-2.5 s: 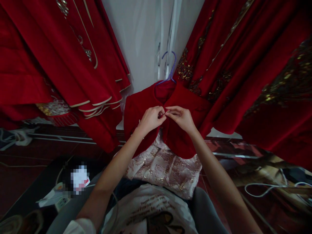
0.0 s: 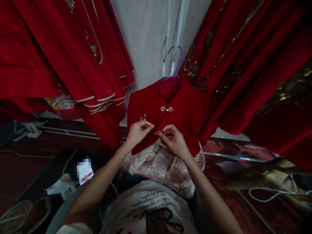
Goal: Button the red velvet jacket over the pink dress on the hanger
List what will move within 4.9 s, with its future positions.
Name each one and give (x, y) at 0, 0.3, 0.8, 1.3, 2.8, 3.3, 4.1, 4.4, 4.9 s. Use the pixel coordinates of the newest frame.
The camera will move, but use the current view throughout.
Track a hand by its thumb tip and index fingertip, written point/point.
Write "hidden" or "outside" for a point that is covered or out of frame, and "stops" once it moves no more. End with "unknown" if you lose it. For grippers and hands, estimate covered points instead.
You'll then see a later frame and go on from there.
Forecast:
left hand: (152, 127)/(152, 126) (147, 124)/(143, 118) (147, 121)/(146, 118) (149, 121)/(148, 118) (149, 141)/(149, 134) (153, 145)/(150, 134) (150, 138)/(149, 135) stops
right hand: (161, 135)/(164, 132) (161, 136)/(161, 131) (152, 120)/(150, 117) (152, 118)/(150, 116) (161, 139)/(162, 134) (168, 147)/(167, 142) (153, 137)/(154, 133) stops

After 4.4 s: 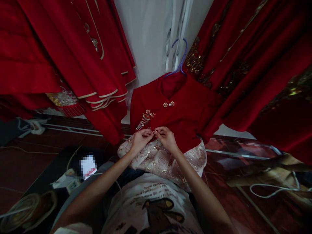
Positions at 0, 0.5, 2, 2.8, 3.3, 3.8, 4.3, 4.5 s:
right hand: (156, 132)/(155, 130) (155, 133)/(154, 131) (159, 135)/(157, 134) (158, 136)/(158, 135) stops

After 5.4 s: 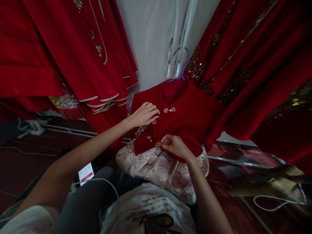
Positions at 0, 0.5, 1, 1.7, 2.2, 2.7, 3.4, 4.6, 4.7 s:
red velvet jacket: (171, 118) (172, 119) (172, 120) (173, 111) (182, 98) (182, 110) (191, 138) stops
pink brocade dress: (163, 168) (163, 168) (163, 168) (163, 168) (163, 168) (169, 154) (166, 154) (166, 164) (166, 164)
left hand: (158, 117)/(159, 115) (173, 112)/(171, 109) (171, 109)/(173, 108) (148, 104)/(152, 89) (137, 86)/(139, 82) (143, 94)/(143, 104) (144, 93)/(144, 95) (159, 113)/(155, 114) (158, 112)/(155, 114)
right hand: (161, 145)/(161, 144) (164, 147)/(163, 146) (166, 146)/(163, 147) (171, 109)/(192, 103) (211, 102)/(221, 97) (232, 91)/(233, 108) (205, 99)/(204, 107) (225, 174)/(207, 150) (221, 178)/(203, 150)

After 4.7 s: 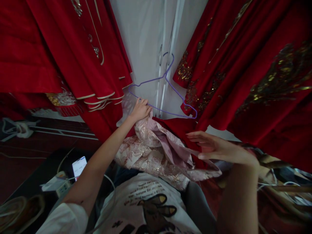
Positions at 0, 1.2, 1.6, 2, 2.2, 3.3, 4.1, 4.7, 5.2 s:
red velvet jacket: (178, 128) (178, 128) (178, 128) (178, 128) (178, 128) (178, 128) (178, 128) (129, 124) (141, 94)
pink brocade dress: (158, 155) (161, 150) (163, 150) (161, 150) (160, 150) (158, 145) stops
purple hanger: (165, 77) (165, 77) (165, 77) (167, 75) (168, 75) (171, 74) stops
left hand: (152, 109)/(149, 111) (149, 108)/(148, 113) (153, 111)/(151, 115) (160, 116)/(156, 118) (158, 115)/(155, 118) (129, 87)/(125, 96) (128, 89)/(135, 95) (136, 113)/(135, 112) (142, 77)/(139, 78)
right hand: (199, 156)/(187, 137) (224, 126)/(224, 113) (220, 116)/(220, 104) (201, 94)/(198, 87) (195, 98)/(195, 98) (201, 96)/(202, 101) (190, 91)/(192, 102) (193, 91)/(197, 102) (198, 89)/(198, 95)

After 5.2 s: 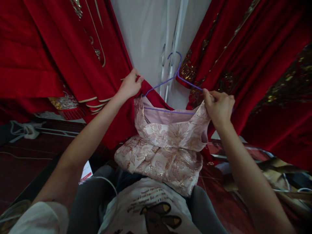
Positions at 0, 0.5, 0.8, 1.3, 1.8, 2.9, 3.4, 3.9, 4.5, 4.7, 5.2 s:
red velvet jacket: (144, 98) (153, 109) (157, 100) (161, 102) (168, 101) (170, 118) stops
pink brocade dress: (164, 148) (166, 149) (160, 164) stops
left hand: (144, 78)/(141, 79) (166, 86)/(162, 80) (157, 94)/(156, 84) (154, 92)/(151, 89) (157, 94)/(153, 90) (155, 102)/(155, 98) (161, 115)/(161, 110) (161, 116)/(163, 114) (168, 115)/(167, 115) stops
right hand: (205, 90)/(204, 97) (194, 93)/(193, 102) (180, 97)/(184, 100) (181, 99)/(183, 97) (218, 104)/(218, 97) (173, 119)/(174, 112) (165, 119)/(168, 111) (168, 115)/(168, 110) (171, 115)/(171, 109) stops

